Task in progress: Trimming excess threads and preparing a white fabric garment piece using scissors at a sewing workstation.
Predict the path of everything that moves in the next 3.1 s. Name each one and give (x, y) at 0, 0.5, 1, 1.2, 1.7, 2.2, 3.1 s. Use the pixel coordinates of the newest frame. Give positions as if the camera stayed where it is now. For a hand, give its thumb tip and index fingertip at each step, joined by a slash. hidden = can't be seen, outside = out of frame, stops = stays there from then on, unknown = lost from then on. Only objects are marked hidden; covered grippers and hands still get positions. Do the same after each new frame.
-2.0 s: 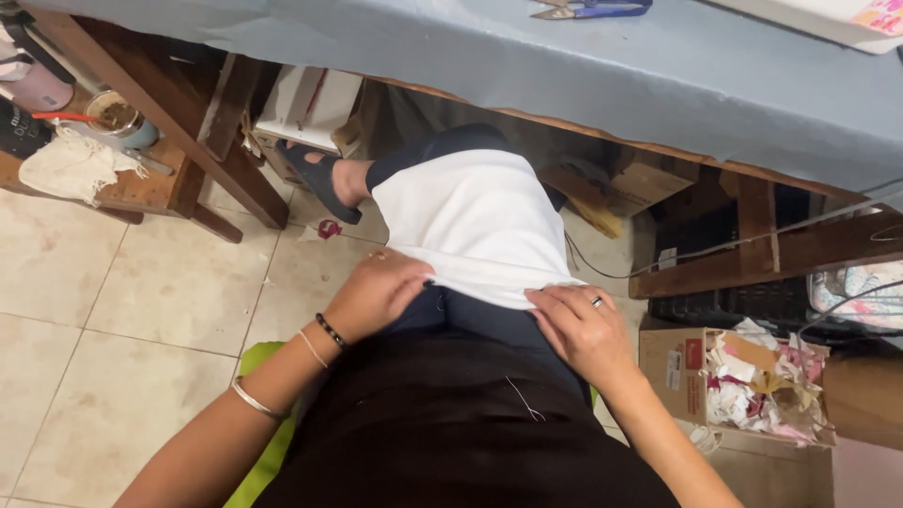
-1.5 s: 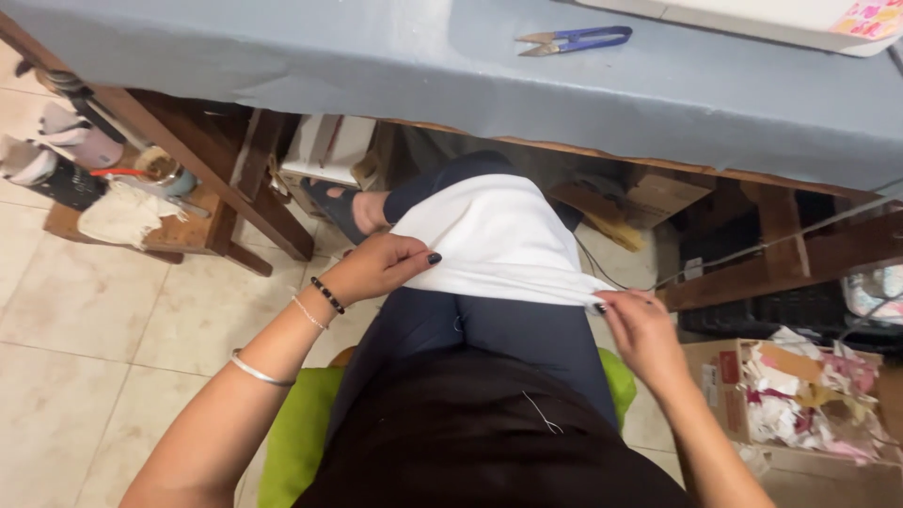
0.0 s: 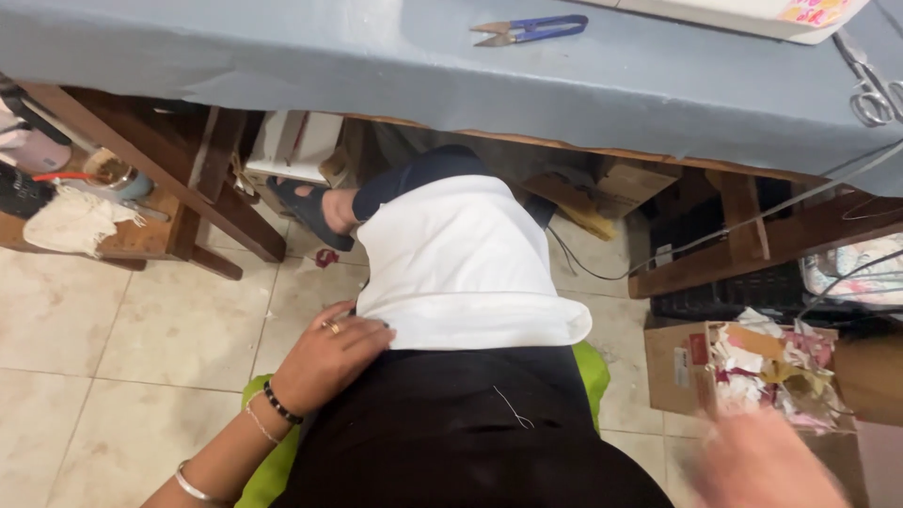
white fabric garment piece: (460, 265) (457, 269) (454, 274) (458, 272) (469, 259) (515, 301) (475, 275)
left hand: (382, 346)/(392, 333) (382, 323)/(381, 295) (378, 336)/(376, 314) (393, 326)/(387, 309) (555, 309)/(574, 266) (550, 258)/(546, 280) (459, 273)/(454, 279)

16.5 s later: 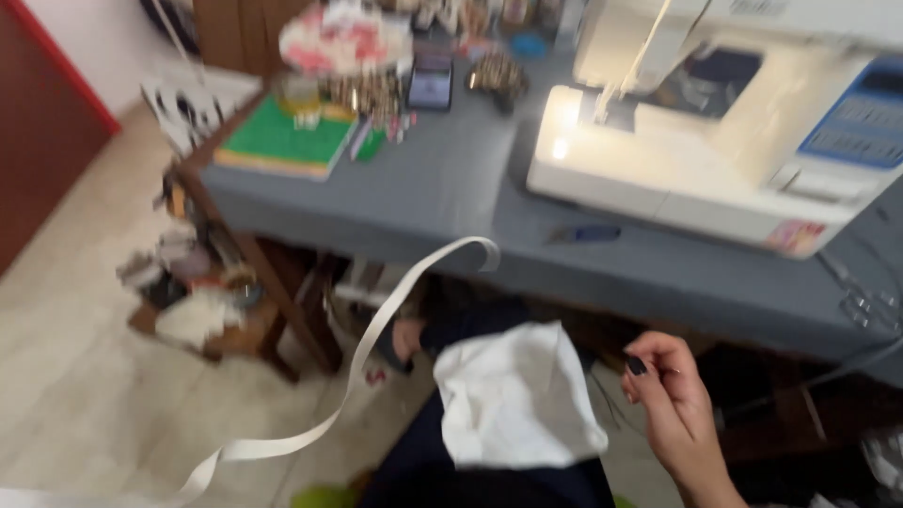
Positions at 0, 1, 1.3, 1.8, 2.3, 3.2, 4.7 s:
white elastic band: hidden (570, 455) (564, 451) (583, 462) (513, 457) (523, 480) (535, 472)
right hand: (641, 363)/(632, 351) (678, 432)/(674, 430) (729, 429)/(732, 446) (881, 472)/(890, 494) (586, 441)/(590, 453) (545, 495)/(538, 459) (610, 429)/(627, 432)

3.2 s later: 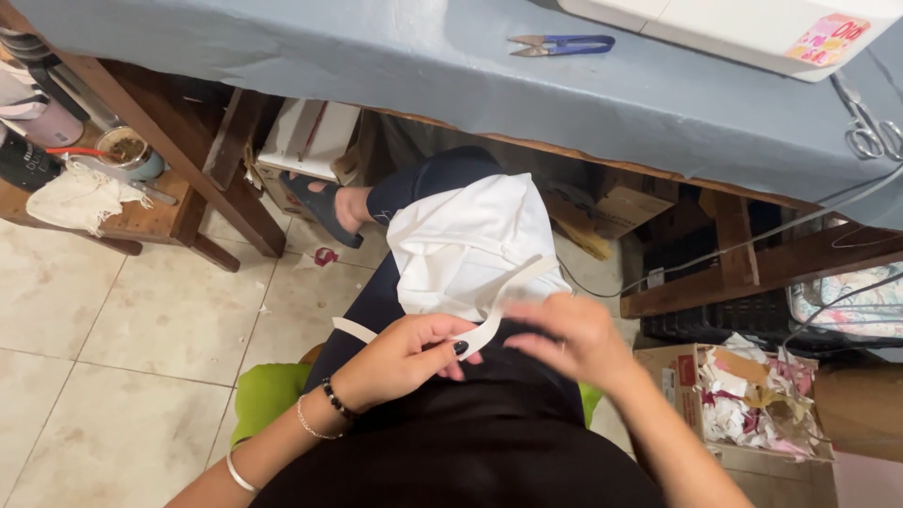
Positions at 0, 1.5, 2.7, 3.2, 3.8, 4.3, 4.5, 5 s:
white fabric garment piece: (471, 244) (471, 244) (471, 244) (471, 244) (471, 244) (471, 244) (471, 252) (452, 272)
white elastic band: (484, 330) (497, 322) (530, 317) (535, 329) (542, 282) (499, 292) (498, 299) (487, 375)
left hand: (465, 347)/(486, 333) (403, 373)/(397, 381) (386, 345)/(382, 352) (381, 350)/(387, 350) (306, 288)/(310, 285) (387, 299)/(391, 295) (402, 313)/(411, 311) (347, 372)/(350, 372)
right hand: (507, 342)/(501, 308) (575, 276)/(593, 278) (669, 290)/(663, 292) (675, 293)/(676, 304) (758, 259)/(749, 282) (581, 281)/(580, 272) (560, 300)/(559, 285) (588, 373)/(591, 361)

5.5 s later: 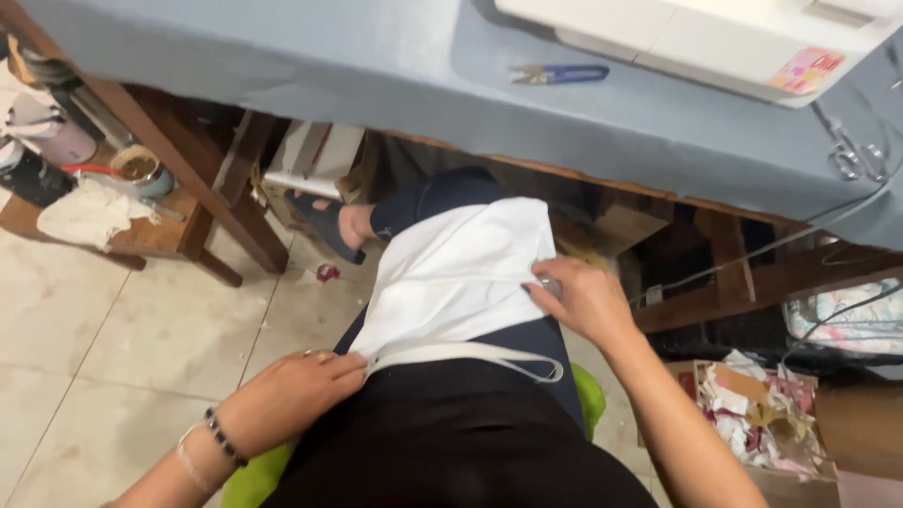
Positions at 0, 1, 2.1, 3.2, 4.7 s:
white fabric garment piece: (459, 277) (475, 233) (464, 258) stops
white elastic band: (463, 354) (251, 265) (373, 332) (477, 323) (493, 320)
left hand: (326, 387)/(349, 390) (181, 178)/(233, 179) (357, 353)/(343, 361) (383, 321)/(388, 323) (299, 306)/(306, 317)
right hand: (535, 291)/(540, 275) (754, 146)/(766, 144) (425, 379)/(402, 307) (570, 339)/(566, 342) (679, 327)/(680, 330)

